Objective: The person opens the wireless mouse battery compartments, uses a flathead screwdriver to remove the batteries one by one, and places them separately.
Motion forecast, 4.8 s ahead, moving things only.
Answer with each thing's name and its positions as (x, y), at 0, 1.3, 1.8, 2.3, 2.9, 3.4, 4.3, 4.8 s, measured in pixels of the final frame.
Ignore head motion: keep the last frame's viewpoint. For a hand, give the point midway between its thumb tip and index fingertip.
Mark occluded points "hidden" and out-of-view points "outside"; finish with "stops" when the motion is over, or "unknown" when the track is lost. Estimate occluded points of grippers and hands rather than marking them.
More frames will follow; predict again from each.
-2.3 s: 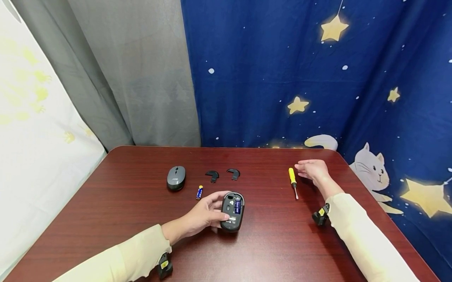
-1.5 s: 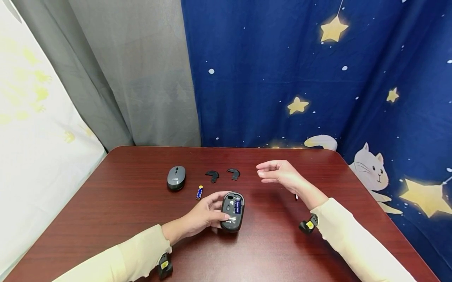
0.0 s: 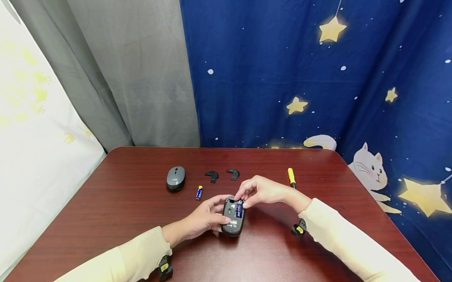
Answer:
blue AA battery: (239, 210) (240, 211) (247, 195) (256, 175) (264, 167) (267, 168) (265, 172) (263, 175)
right hand: (236, 205) (237, 206) (243, 191) (252, 169) (261, 162) (265, 164) (262, 170) (260, 173)

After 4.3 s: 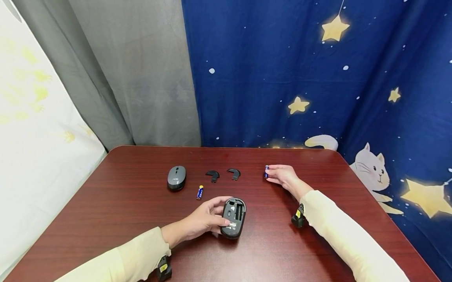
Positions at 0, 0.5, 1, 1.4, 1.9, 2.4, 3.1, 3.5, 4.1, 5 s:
black wireless mouse: (234, 218) (234, 218) (234, 218) (234, 217) (234, 211) (236, 204) (240, 208) (240, 206) (241, 204) (244, 207)
left hand: (228, 212) (228, 211) (229, 211) (228, 210) (228, 206) (231, 203) (235, 208) (238, 211) (239, 212) (242, 218)

